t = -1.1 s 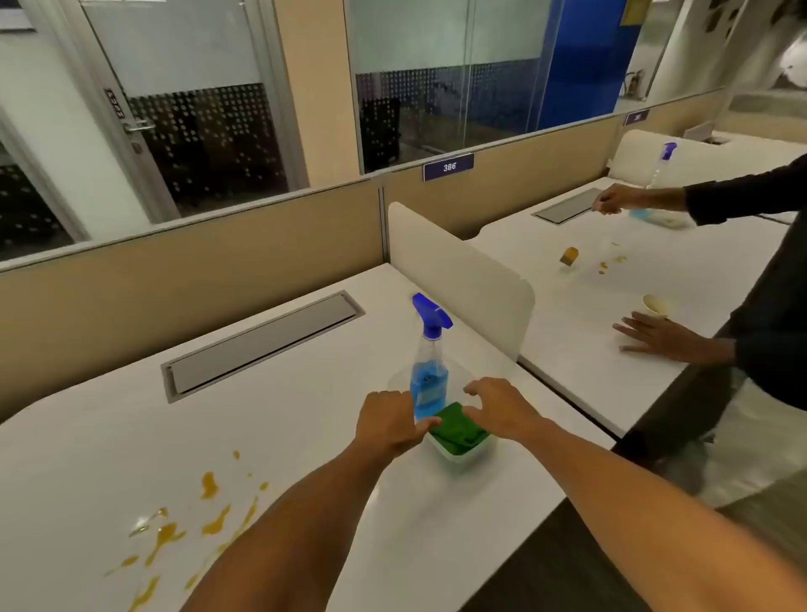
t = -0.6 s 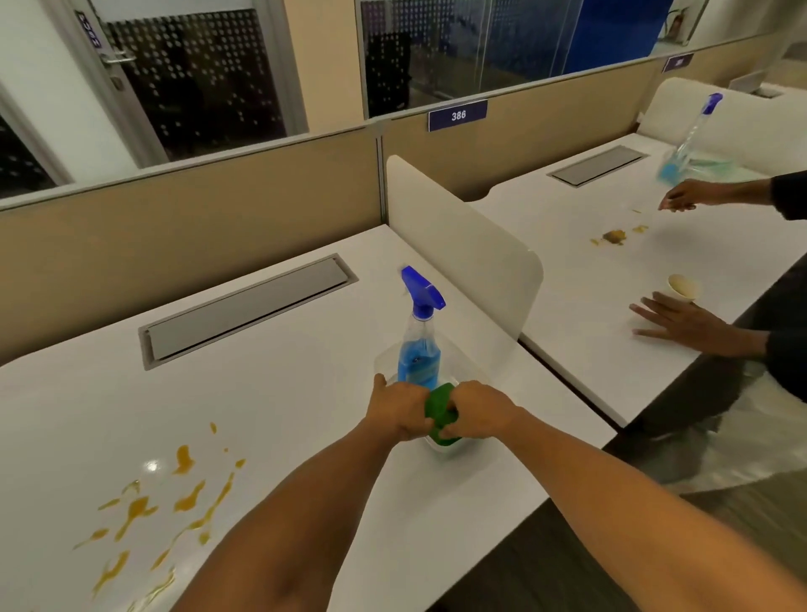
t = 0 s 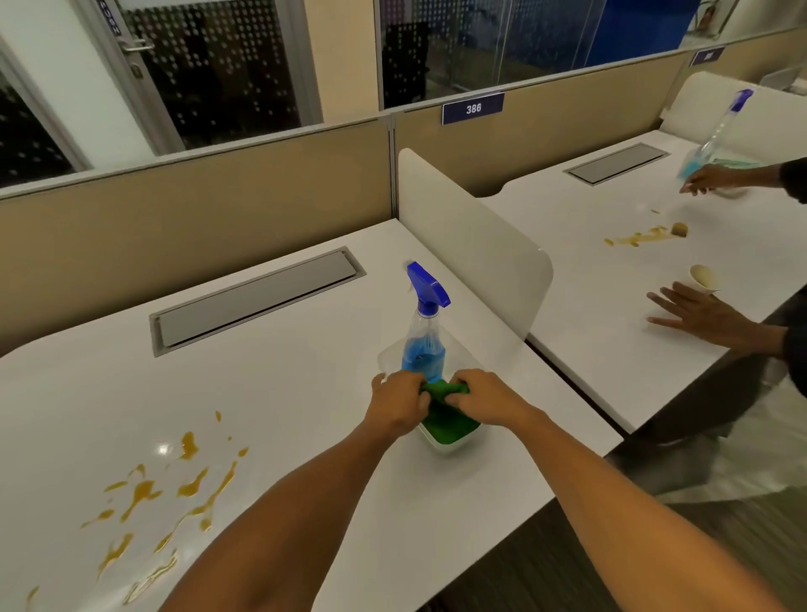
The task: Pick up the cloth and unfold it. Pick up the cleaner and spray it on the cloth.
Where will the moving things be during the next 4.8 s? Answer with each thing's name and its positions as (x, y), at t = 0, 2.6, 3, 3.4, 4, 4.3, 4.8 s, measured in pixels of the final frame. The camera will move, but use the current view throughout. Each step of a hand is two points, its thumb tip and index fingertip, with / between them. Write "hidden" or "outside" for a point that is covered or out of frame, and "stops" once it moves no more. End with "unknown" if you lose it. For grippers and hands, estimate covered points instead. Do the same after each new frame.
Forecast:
green cloth: (446, 413) outside outside outside outside outside outside
spray bottle of blue cleaner: (425, 334) (425, 334) (425, 334) (424, 335) (380, 311) (320, 345) (235, 437)
left hand: (424, 386)/(424, 394) outside outside outside outside outside outside
right hand: (445, 394)/(448, 393) (412, 353)/(449, 345) (397, 307)/(411, 298) (398, 291)/(398, 281) (353, 245)/(338, 253) (262, 284)/(275, 284) (82, 384)/(108, 391)

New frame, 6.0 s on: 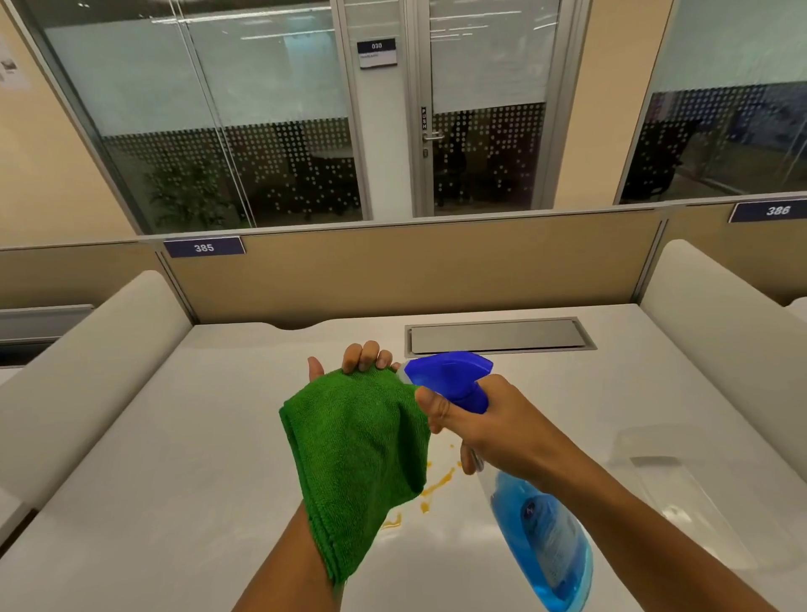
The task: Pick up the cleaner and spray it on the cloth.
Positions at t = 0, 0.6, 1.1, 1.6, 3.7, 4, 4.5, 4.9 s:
green cloth: (357, 454) (369, 447) (384, 457) (371, 458) (375, 473) (382, 484) (366, 499) (352, 509)
spray bottle of blue cleaner: (520, 495) (575, 535) (549, 485) (520, 521) (559, 413) (556, 420) stops
left hand: (325, 348)/(365, 362) (329, 350)/(381, 361) (353, 345)/(388, 365) (346, 345)/(378, 363) (352, 369)/(376, 387) (335, 369)/(384, 383) (342, 389)/(382, 403) (320, 392)/(359, 406)
right hand: (424, 392)/(434, 418) (489, 425)/(496, 449) (472, 368)/(483, 395) (406, 430)/(433, 447) (548, 360)/(568, 352) (559, 372)/(606, 360) (427, 438)/(408, 445) (372, 469)/(363, 453)

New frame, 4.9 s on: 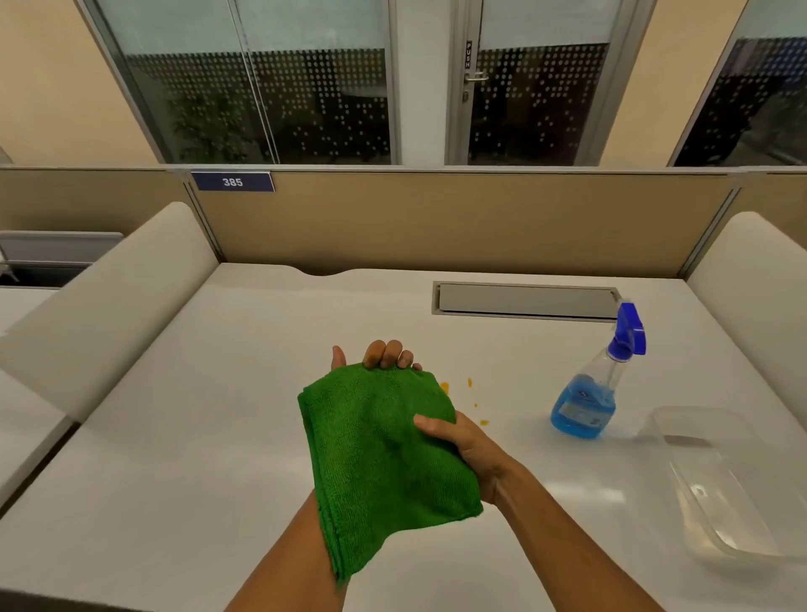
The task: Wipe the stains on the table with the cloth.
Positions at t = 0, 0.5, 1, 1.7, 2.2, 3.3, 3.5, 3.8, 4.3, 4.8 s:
green cloth: (385, 457) (486, 385) (464, 429) (441, 404) (361, 420) (428, 374) (392, 356) (350, 377) (403, 483) (486, 451)
left hand: (356, 340)/(396, 358) (321, 387)/(322, 386) (302, 448)/(276, 433) stops
right hand: (409, 421)/(395, 404) (468, 388)/(467, 376) (429, 423)/(449, 402) (396, 400)/(430, 370) (327, 451)/(325, 409) (387, 381)/(404, 352) (353, 363)/(370, 337) (310, 395)/(324, 364) (362, 511)/(369, 456) (443, 461)/(455, 418)

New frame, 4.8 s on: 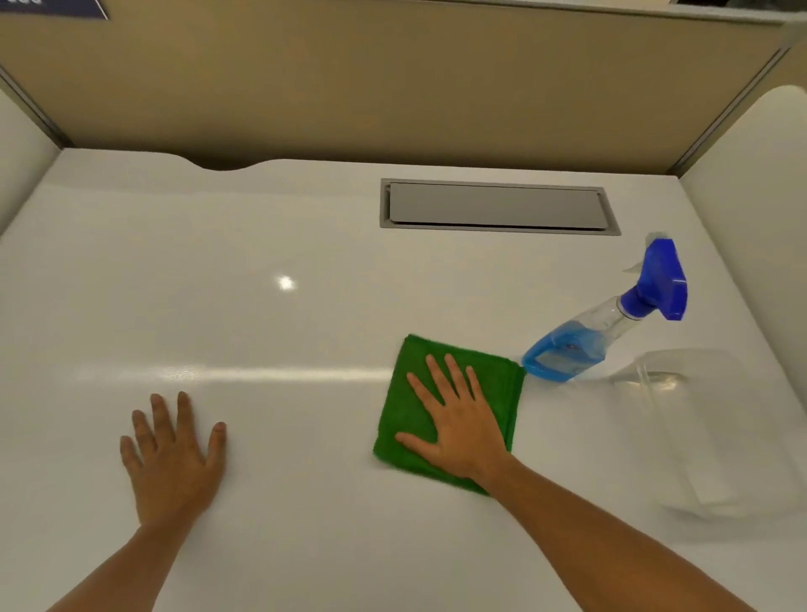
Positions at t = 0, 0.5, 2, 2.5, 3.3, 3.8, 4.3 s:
green cloth: (450, 411) (351, 295) (482, 428) (375, 304) (363, 465) (397, 482) (400, 478)
left hand: (218, 429)/(181, 402) (218, 426)/(180, 400) (214, 430)/(180, 403) (213, 429)/(178, 400) (214, 430)/(181, 404) (225, 427)/(190, 400) (346, 452)/(324, 437)
right hand: (399, 429)/(413, 370) (297, 307)/(323, 268) (425, 432)/(451, 379) (321, 315)/(347, 274) (313, 514)/(316, 436) (349, 514)/(351, 437) (452, 459)/(479, 434)

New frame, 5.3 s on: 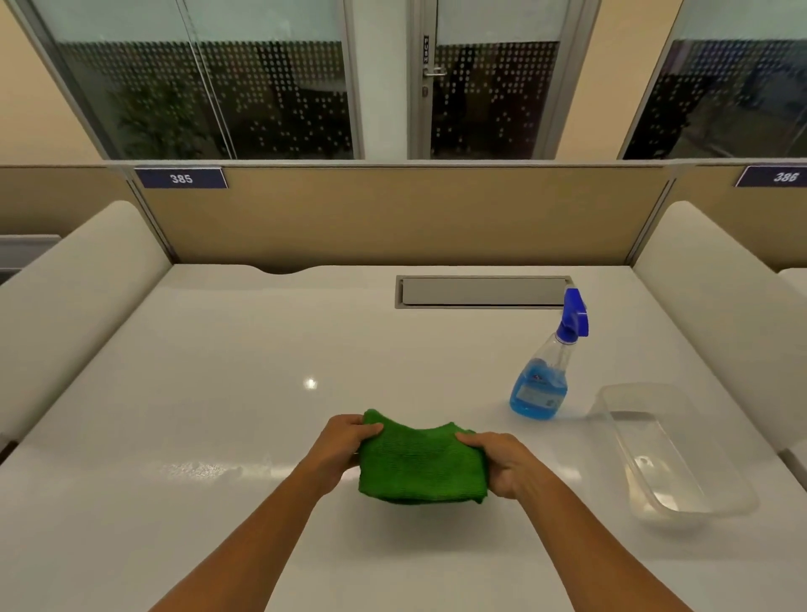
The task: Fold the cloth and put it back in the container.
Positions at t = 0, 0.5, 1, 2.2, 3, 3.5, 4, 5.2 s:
green cloth: (422, 463) (426, 388) (419, 384) (523, 419) (694, 471) (668, 482) (673, 483) (678, 478)
spray bottle of blue cleaner: (550, 366) (550, 366) (550, 366) (550, 366) (550, 366) (550, 366) (550, 366) (604, 342)
left hand: (382, 427)/(386, 428) (369, 370)/(373, 357) (364, 359)/(377, 353) (506, 404)/(509, 396) (679, 451)/(653, 435) (640, 449)/(629, 444) (656, 462)/(609, 411) (635, 467)/(610, 452)
right hand: (452, 444)/(454, 446) (478, 379)/(471, 367) (470, 367)/(456, 357) (540, 417)/(544, 418) (722, 474)/(724, 470) (704, 498)/(701, 493) (701, 457)/(704, 457) (601, 339)/(605, 322)

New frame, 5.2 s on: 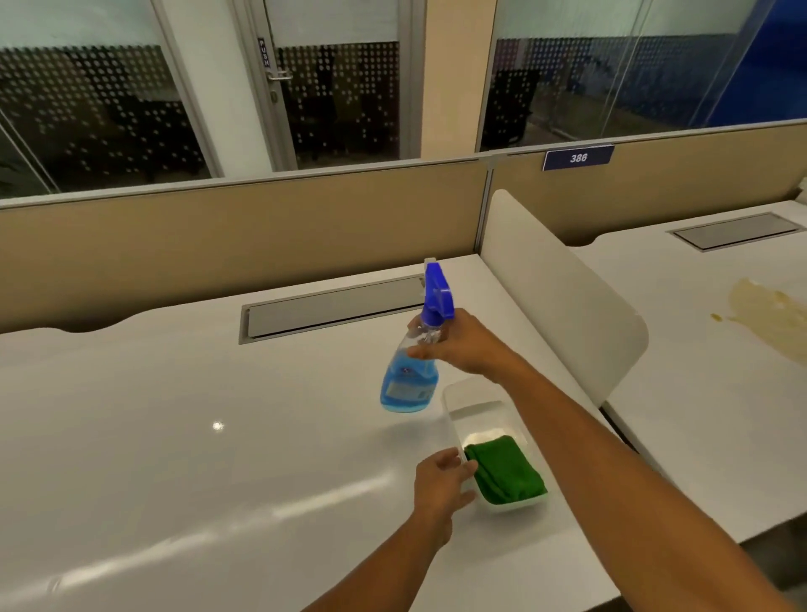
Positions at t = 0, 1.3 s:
spray bottle of blue cleaner: (417, 350) (491, 381)
right hand: (407, 350)/(413, 330) (484, 385)/(483, 353)

